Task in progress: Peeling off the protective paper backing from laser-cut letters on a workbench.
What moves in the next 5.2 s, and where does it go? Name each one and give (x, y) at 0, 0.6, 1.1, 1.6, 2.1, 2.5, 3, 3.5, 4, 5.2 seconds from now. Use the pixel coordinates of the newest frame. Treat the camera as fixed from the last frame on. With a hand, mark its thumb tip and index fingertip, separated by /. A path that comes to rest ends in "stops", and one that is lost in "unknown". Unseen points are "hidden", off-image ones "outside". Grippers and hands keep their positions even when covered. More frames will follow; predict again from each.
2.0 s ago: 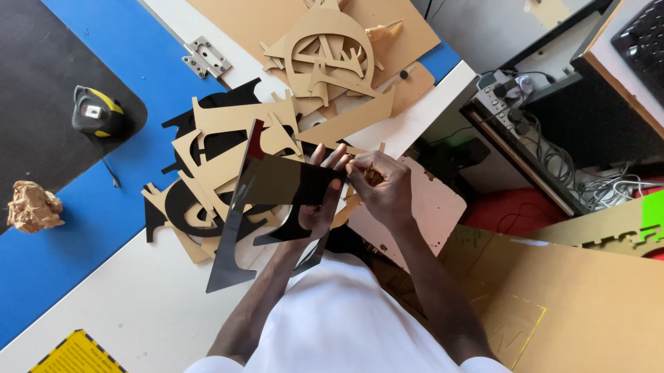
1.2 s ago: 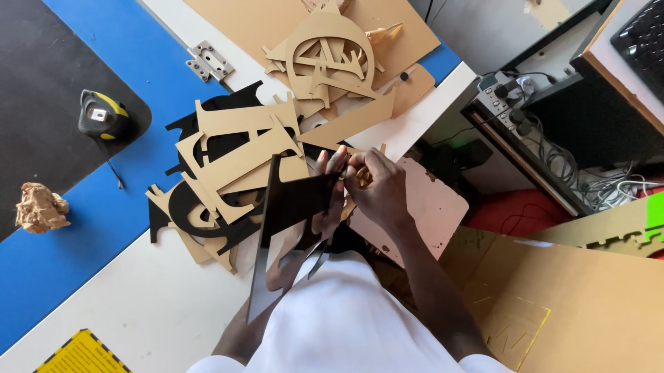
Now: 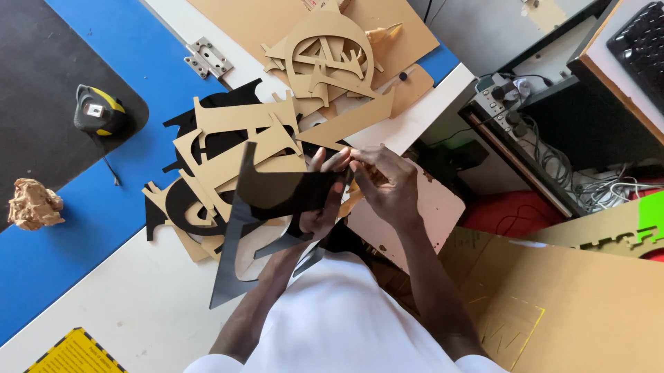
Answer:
black acrylic letter E: (272, 212) (265, 212) (284, 227) (311, 241) (248, 207) (272, 216) (311, 230) (324, 225) (257, 200) (279, 203)
crumpled brown backing paper: (363, 184) (363, 181) (362, 176) (366, 173) (360, 191) (356, 184) (366, 175) (373, 175) (356, 184) (351, 204)
left hand: (342, 186)/(321, 149) (344, 187)/(320, 151) (341, 188)/(323, 151) (352, 186)/(348, 158) (338, 187)/(319, 147) (344, 183)/(329, 149) (354, 186)/(354, 171) (342, 180)/(345, 148) (335, 175)/(342, 157) (339, 190)/(337, 152)
right hand: (350, 161)/(347, 152) (358, 160)/(351, 152) (358, 160)/(354, 155) (360, 163)/(362, 168) (360, 165)/(357, 163) (353, 161)/(352, 157) (358, 159)/(362, 160) (364, 163)/(365, 164) (353, 155)/(350, 146) (349, 167)/(351, 167)

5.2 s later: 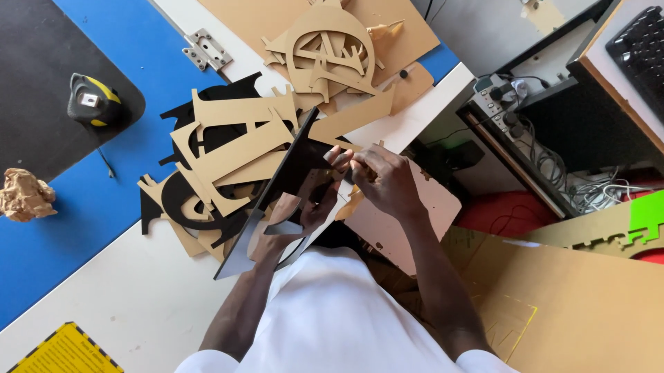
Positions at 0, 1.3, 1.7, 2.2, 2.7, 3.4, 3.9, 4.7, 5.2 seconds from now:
black acrylic letter E: (282, 197) (274, 178) (279, 181) (291, 194) (249, 165) (237, 139) stops
crumpled brown backing paper: (351, 201) (353, 200) (363, 191) (369, 179) (360, 200) (308, 202) (323, 150) (323, 174) (351, 171)
left hand: (339, 186)/(337, 148) (340, 183)/(340, 146) (351, 188)/(352, 150) (348, 187)/(352, 151) (272, 137)/(288, 130) (293, 173)/(304, 174) (296, 162)/(321, 138) (324, 171)/(328, 141) (347, 187)/(356, 166)
right hand: (349, 163)/(350, 163) (353, 165)/(353, 165) (368, 169)/(362, 169) (366, 161)/(362, 162) (365, 166)/(363, 170) (303, 167)/(300, 169) (337, 158)/(335, 159) (318, 190)/(326, 151) (357, 154)/(350, 146)

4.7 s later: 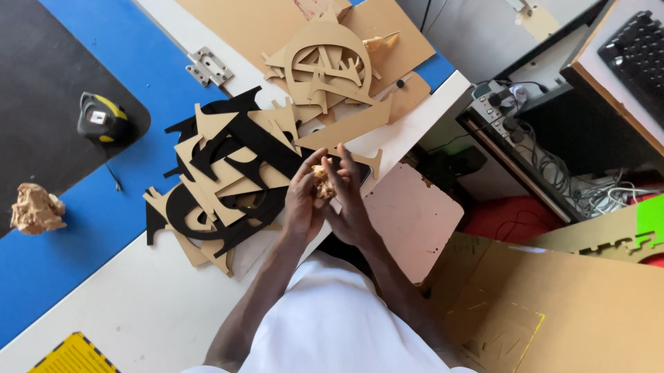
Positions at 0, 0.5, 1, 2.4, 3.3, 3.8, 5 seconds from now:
crumpled brown backing paper: (323, 182) (350, 178) (385, 142) hidden hidden hidden hidden
acrylic letter N: (345, 126) (345, 126) (345, 126) (429, 92) (296, 205) (336, 226) (340, 225)
left hand: (323, 179)/(327, 150) (346, 194)/(355, 174) (308, 190)/(310, 170) (321, 173)/(326, 162) (308, 172)/(325, 132) (371, 201)/(380, 160) (372, 201)/(379, 160)
right hand: (318, 198)/(325, 159) (356, 162)/(349, 154) (381, 148)/(389, 139) (425, 150)/(417, 146) (352, 170)/(351, 162) (385, 168)/(387, 164) (383, 169)/(384, 164)

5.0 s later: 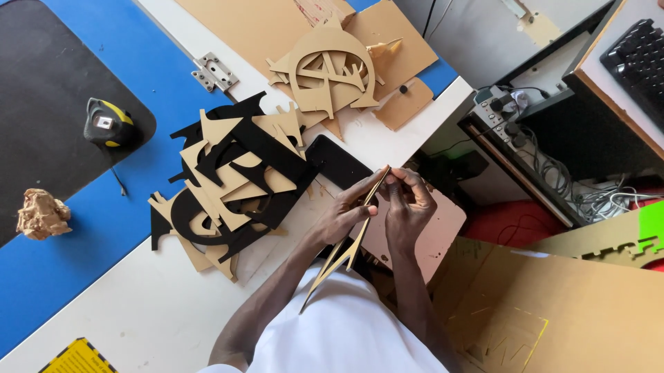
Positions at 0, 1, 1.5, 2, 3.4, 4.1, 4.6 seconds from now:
acrylic letter N: (348, 230) (325, 223) (318, 223) (306, 220) (219, 182) (286, 183) (284, 185)
torn strip of brown backing paper: hidden hidden hidden hidden (445, 203) (314, 203) (315, 215)
left hand: (379, 206)/(386, 165) (350, 201)/(356, 161) (338, 205)/(350, 164) (332, 185)/(342, 150) (190, 148)/(206, 131) (264, 146)/(267, 114) (260, 151)/(260, 125)
right hand: (390, 175)/(391, 169) (364, 162)/(366, 161) (361, 178)/(359, 181) (351, 172)/(349, 173) (486, 177)/(484, 176) (284, 197)/(279, 191) (285, 201)/(278, 204)

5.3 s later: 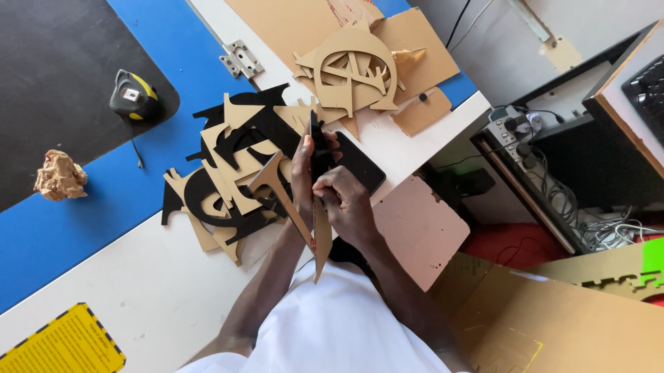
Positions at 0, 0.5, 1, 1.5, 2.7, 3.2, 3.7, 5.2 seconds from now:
acrylic letter N: (320, 181) (312, 177) (319, 169) (307, 154) (268, 169) (295, 192) (277, 190) (280, 173)
torn strip of brown backing paper: (334, 202) (334, 196) (346, 205) (361, 199) (371, 190) (385, 194) (375, 198) (383, 193)
left hand: (308, 141)/(313, 120) (291, 135)/(295, 114) (331, 159)/(297, 109) (307, 146)/(270, 100) (315, 172)/(346, 141) (347, 203)/(366, 154) (334, 196)/(366, 154) (344, 178)/(364, 151)
right hand: (316, 186)/(314, 186) (315, 197)/(315, 182) (331, 190)/(325, 194) (363, 193)/(361, 196) (356, 182)/(354, 178) (359, 184)/(360, 180) (360, 185)/(358, 178) (362, 188)/(362, 185)

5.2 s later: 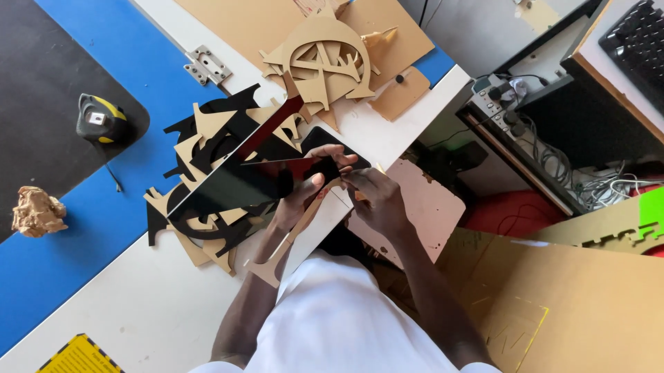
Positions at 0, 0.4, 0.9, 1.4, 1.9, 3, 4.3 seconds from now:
acrylic letter N: (254, 181) (262, 172) (284, 184) (285, 193) (251, 190) (304, 215) (263, 201)
torn strip of brown backing paper: (365, 186) (357, 187) (354, 192) (371, 203) (371, 182) (354, 195) (337, 175)
left hand: (319, 178)/(339, 147) (327, 165)/(338, 147) (335, 186)/(348, 160) (327, 185)/(347, 159) (316, 172)/(312, 140) (334, 182)/(333, 161) (295, 163)/(293, 132)
right hand: (344, 183)/(343, 181) (348, 187)/(344, 181) (351, 194)/(348, 192) (356, 182)/(353, 183) (344, 178)/(347, 174) (343, 166)/(343, 168) (317, 162)/(311, 162)

